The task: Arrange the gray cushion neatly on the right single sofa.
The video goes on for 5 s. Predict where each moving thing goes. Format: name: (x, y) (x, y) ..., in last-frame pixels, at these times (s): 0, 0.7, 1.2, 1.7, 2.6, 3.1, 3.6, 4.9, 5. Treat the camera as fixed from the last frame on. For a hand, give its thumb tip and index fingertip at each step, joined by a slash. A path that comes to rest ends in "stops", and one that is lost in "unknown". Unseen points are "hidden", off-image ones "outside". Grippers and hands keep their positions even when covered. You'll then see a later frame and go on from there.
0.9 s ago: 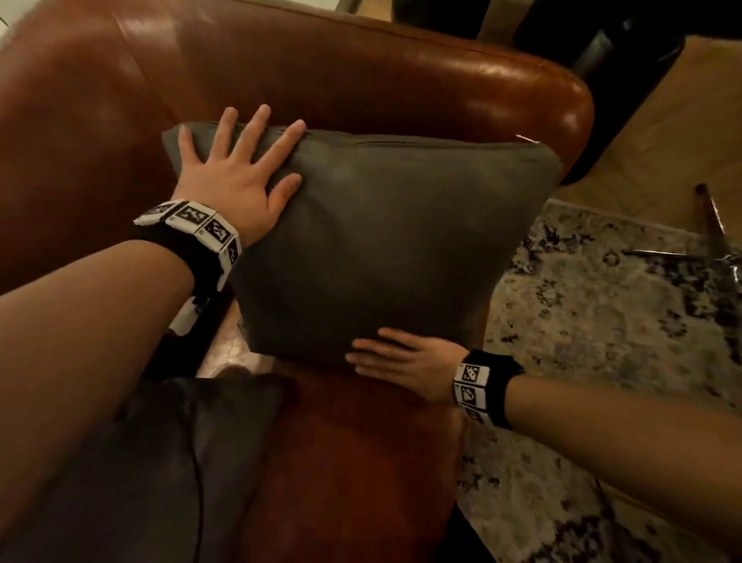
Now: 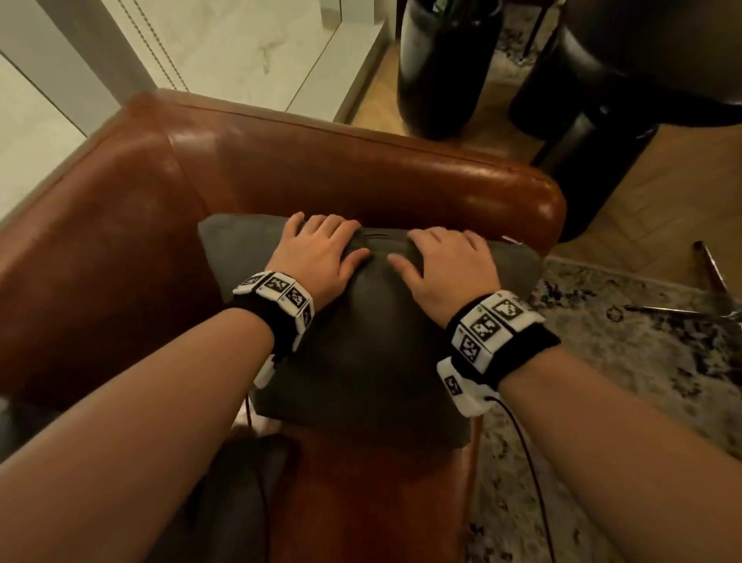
gray cushion: (369, 325) (365, 326) (366, 325) (364, 322) (366, 320) (364, 316) (367, 311) (354, 324) (354, 324)
left hand: (366, 250)/(358, 226) (322, 228)/(310, 232) (223, 262)/(232, 257) (207, 265)/(216, 256) (221, 279)/(227, 278) (232, 307)/(235, 302) (229, 338)/(238, 331) (194, 303)/(176, 295) (223, 265)/(201, 234)
right hand: (395, 253)/(410, 231) (440, 244)/(465, 263) (544, 288)/(540, 276) (557, 289)/(530, 287) (527, 318)/(528, 315) (511, 337)/(500, 330) (496, 351)/(496, 358) (532, 329)/(522, 339) (512, 277)/(505, 294)

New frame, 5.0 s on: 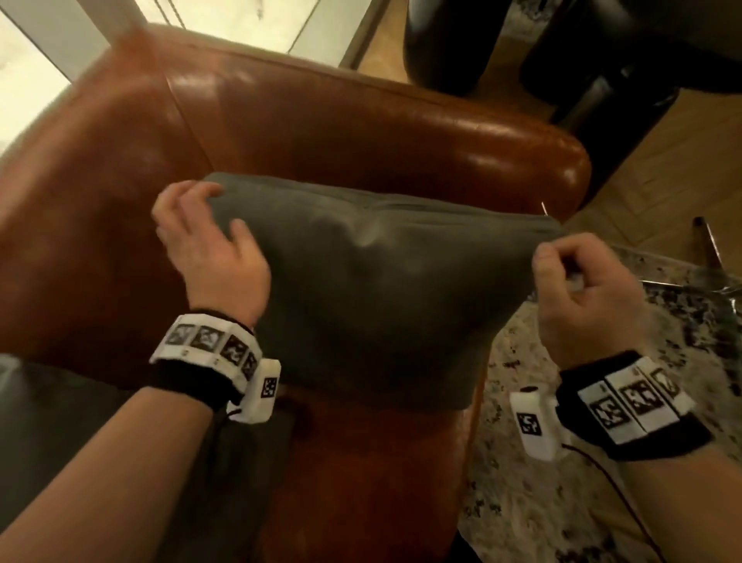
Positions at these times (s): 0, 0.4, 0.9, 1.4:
left hand: (239, 223)/(215, 188) (385, 214)/(377, 204) (337, 195)/(328, 194) (236, 175)/(234, 180)
right hand: (547, 241)/(538, 258) (410, 206)/(417, 216) (446, 210)/(470, 226) (482, 213)/(516, 245)

